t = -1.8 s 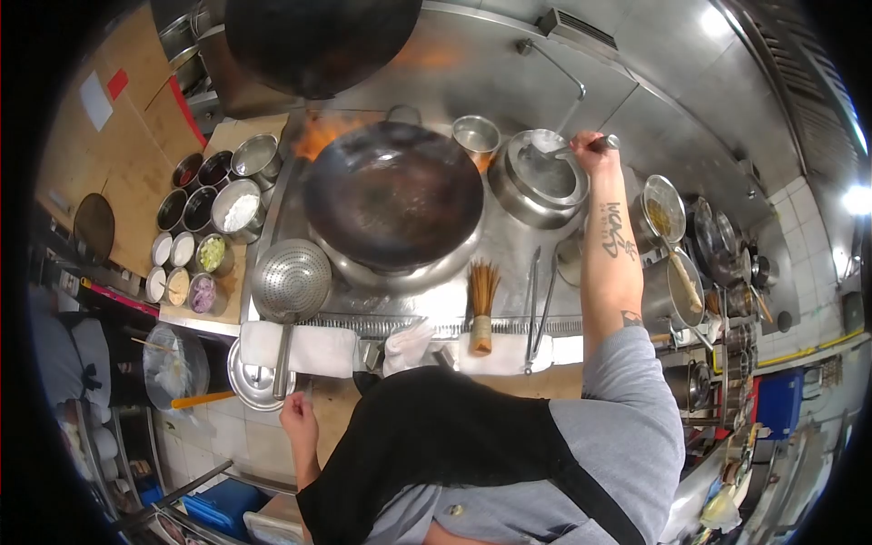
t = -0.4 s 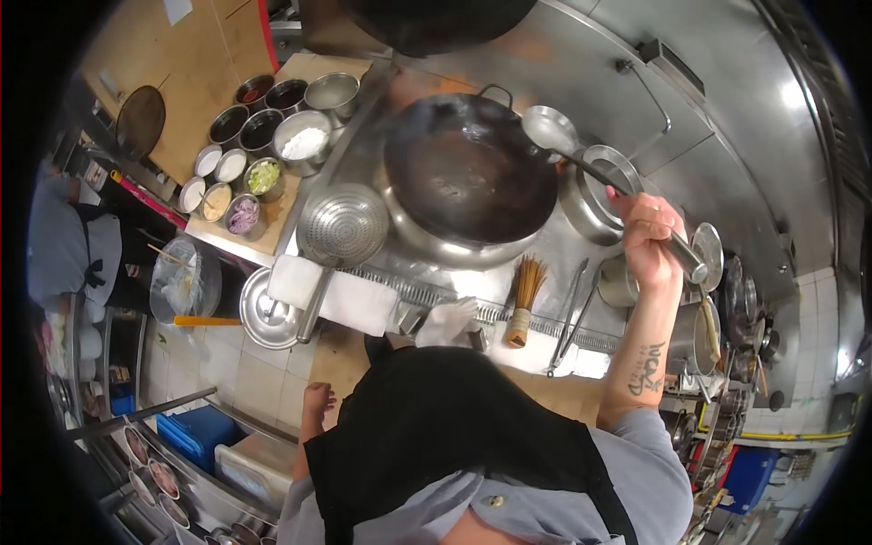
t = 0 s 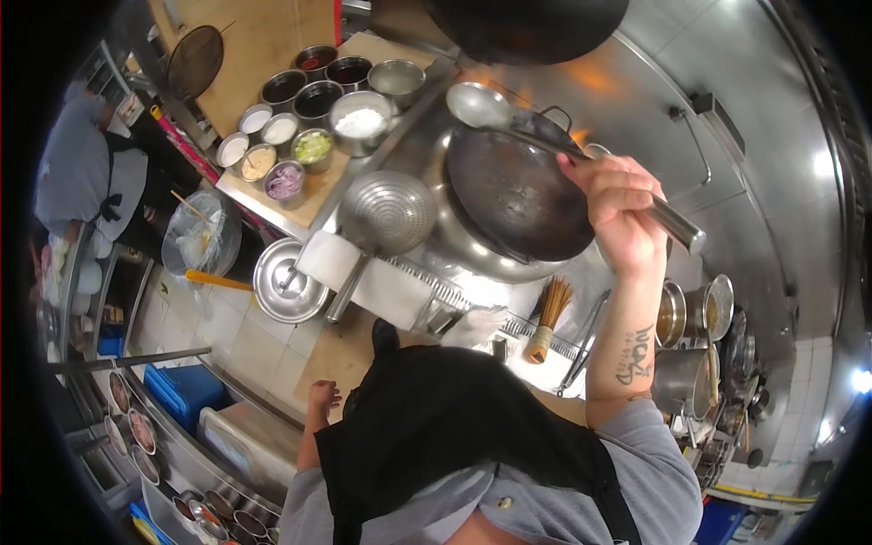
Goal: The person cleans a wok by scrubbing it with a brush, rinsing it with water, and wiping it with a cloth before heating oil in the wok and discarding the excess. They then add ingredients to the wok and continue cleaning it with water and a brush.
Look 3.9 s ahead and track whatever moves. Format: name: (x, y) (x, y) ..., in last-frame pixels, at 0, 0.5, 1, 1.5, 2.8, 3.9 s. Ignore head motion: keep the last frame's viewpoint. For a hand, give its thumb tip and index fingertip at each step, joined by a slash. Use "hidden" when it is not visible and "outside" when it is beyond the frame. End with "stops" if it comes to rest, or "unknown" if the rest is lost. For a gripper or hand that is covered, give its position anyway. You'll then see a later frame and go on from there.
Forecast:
long-handled steel ladle: (552, 146) (417, 109) (402, 130) (504, 140) (663, 246) (609, 281)
left hand: (333, 383)/(335, 385) (334, 391)/(336, 392) (329, 387)/(331, 389) (331, 369)/(333, 371) (338, 391)/(340, 395) (527, 271)/(531, 266)
right hand: (618, 159)/(586, 156) (445, 109)/(434, 113) (410, 158)/(410, 156) (515, 210)/(507, 185) (674, 247)/(665, 241) (621, 356)/(612, 334)

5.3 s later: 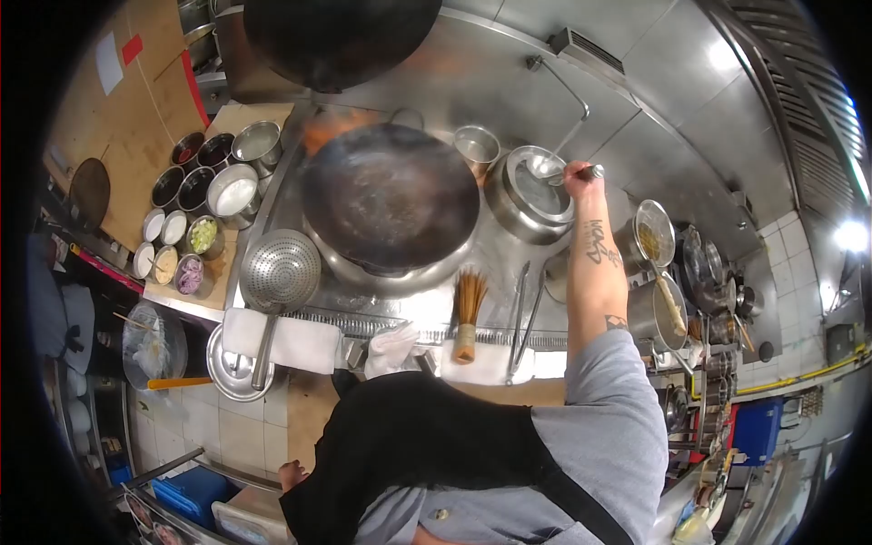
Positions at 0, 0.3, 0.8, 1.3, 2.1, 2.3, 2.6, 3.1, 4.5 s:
long-handled steel ladle: (561, 172) (558, 169) (562, 165) (566, 158) (567, 164) (564, 162) (536, 142) (340, 125) (245, 240)
left hand: (299, 461)/(300, 462) (302, 451)/(304, 451) (293, 443)/(295, 445) (292, 440)/(294, 442) (293, 439)/(297, 442) (295, 440)/(298, 442) (296, 435)/(300, 437) (294, 449)/(299, 451) (273, 439)/(277, 442)
right hand: (588, 160)/(589, 167) (587, 151)/(586, 156) (589, 149)/(580, 150) (594, 142)/(576, 145) (598, 148)/(592, 150) (597, 145)/(589, 146) (573, 130)/(561, 131) (387, 96)/(352, 113) (271, 278)/(272, 251)

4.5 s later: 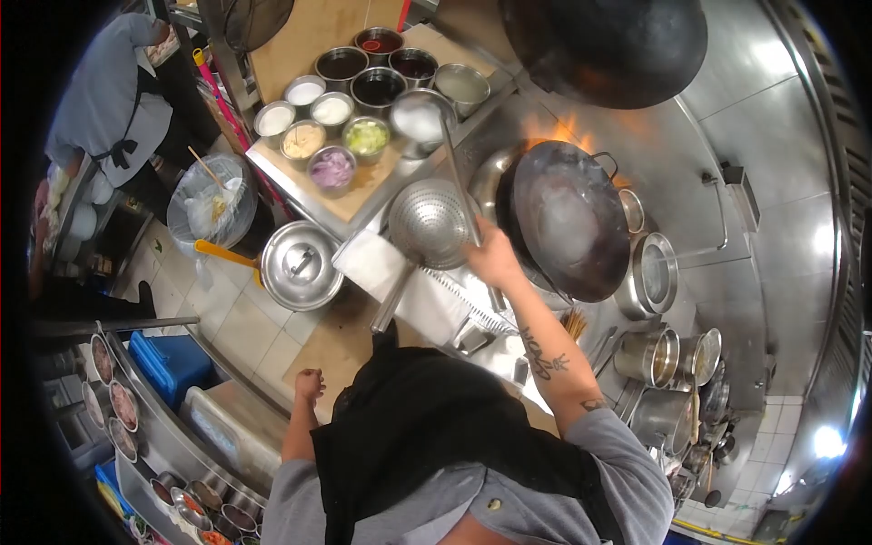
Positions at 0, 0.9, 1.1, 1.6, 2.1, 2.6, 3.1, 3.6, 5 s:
long-handled steel ladle: (459, 188) (668, 288) (678, 314) (672, 304) (700, 322) (654, 348) (609, 298) (624, 304) (675, 341)
left hand: (319, 370)/(320, 373) (342, 359)/(341, 362) (346, 358)/(342, 359) (348, 374)/(344, 374) (364, 367)/(360, 367) (368, 362)/(364, 365) (357, 380)/(356, 382) (355, 364)/(353, 365) (371, 367)/(368, 366)
right hand: (472, 244)/(480, 216) (661, 334)/(658, 321) (660, 337)/(659, 333) (673, 305)/(674, 309) (708, 337)/(704, 331) (667, 396)/(657, 378) (598, 332)/(593, 322) (614, 351)/(613, 338) (660, 375)/(661, 363)

